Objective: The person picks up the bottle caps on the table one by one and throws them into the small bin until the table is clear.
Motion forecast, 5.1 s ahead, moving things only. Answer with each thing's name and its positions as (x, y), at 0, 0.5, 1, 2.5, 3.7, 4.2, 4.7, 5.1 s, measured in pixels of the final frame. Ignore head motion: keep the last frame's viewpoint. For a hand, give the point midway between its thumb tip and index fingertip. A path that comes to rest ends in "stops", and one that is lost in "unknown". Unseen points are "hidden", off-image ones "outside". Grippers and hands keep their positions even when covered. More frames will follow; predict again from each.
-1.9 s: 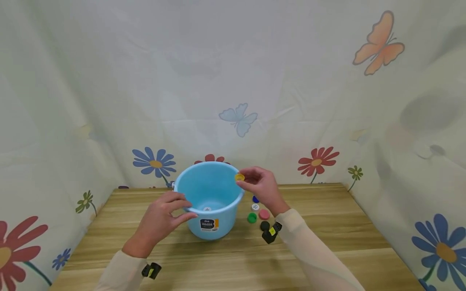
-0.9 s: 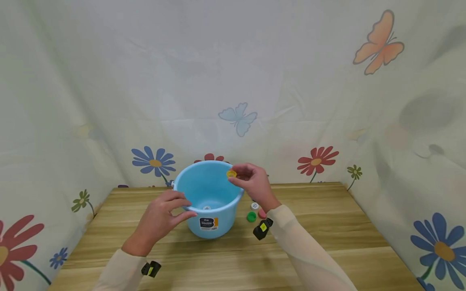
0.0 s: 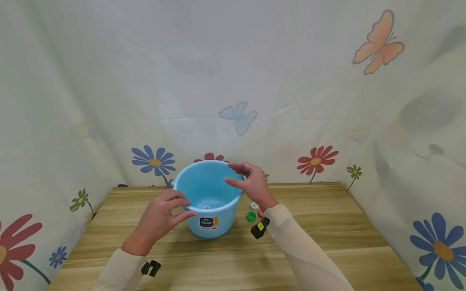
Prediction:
right hand: (224, 171) (225, 172) (232, 174) (244, 182) (251, 197) (254, 201) (256, 205) (257, 209)

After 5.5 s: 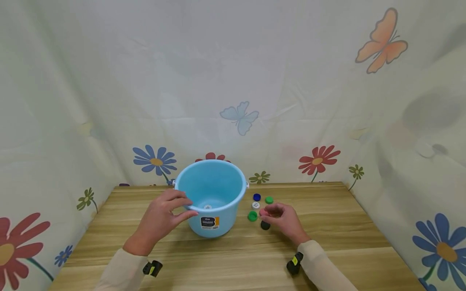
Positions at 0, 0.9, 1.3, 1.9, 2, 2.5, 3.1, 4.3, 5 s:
right hand: (258, 211) (258, 215) (257, 217) (258, 219) (257, 219) (257, 220) (258, 221) (259, 221) (257, 215)

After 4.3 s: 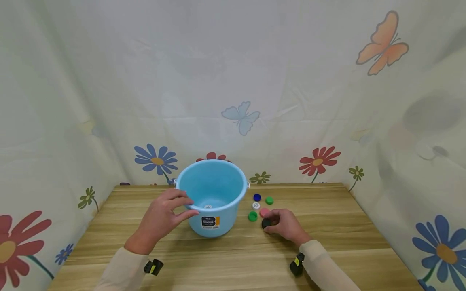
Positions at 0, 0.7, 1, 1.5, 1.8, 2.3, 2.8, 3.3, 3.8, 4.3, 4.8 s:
black bottle cap: (267, 223) (265, 217) (265, 214) (266, 207) (266, 206) (265, 200) (264, 194) (264, 189) (263, 184) (261, 180) (258, 177)
right hand: (259, 221) (258, 215) (257, 212) (259, 207) (259, 204) (258, 200) (257, 193) (257, 188) (256, 184) (254, 180) (252, 177)

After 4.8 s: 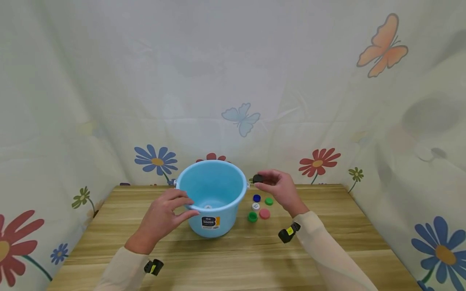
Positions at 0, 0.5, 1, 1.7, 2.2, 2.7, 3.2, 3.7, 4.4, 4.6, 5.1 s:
black bottle cap: (258, 179) (253, 177) (248, 176) (245, 175) (243, 174) (240, 174) (239, 173) (237, 172) (236, 172) (236, 173) hidden
right hand: (252, 178) (246, 177) (242, 176) (238, 175) (237, 174) (235, 173) stops

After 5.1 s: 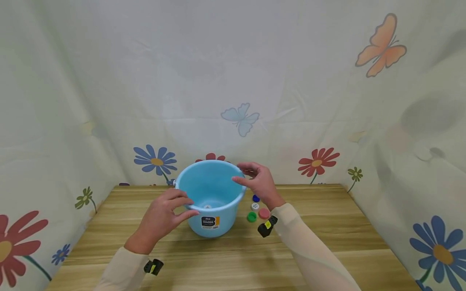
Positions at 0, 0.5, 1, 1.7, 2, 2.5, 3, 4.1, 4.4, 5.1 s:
right hand: (232, 171) (233, 171) (235, 170) (241, 171) (243, 172) (246, 176) (250, 179) (256, 188) (256, 191) (257, 198)

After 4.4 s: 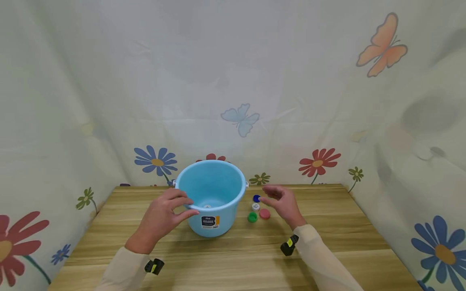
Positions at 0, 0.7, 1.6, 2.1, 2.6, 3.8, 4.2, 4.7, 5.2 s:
right hand: (257, 191) (257, 198) (258, 204) (257, 207) (257, 209) stops

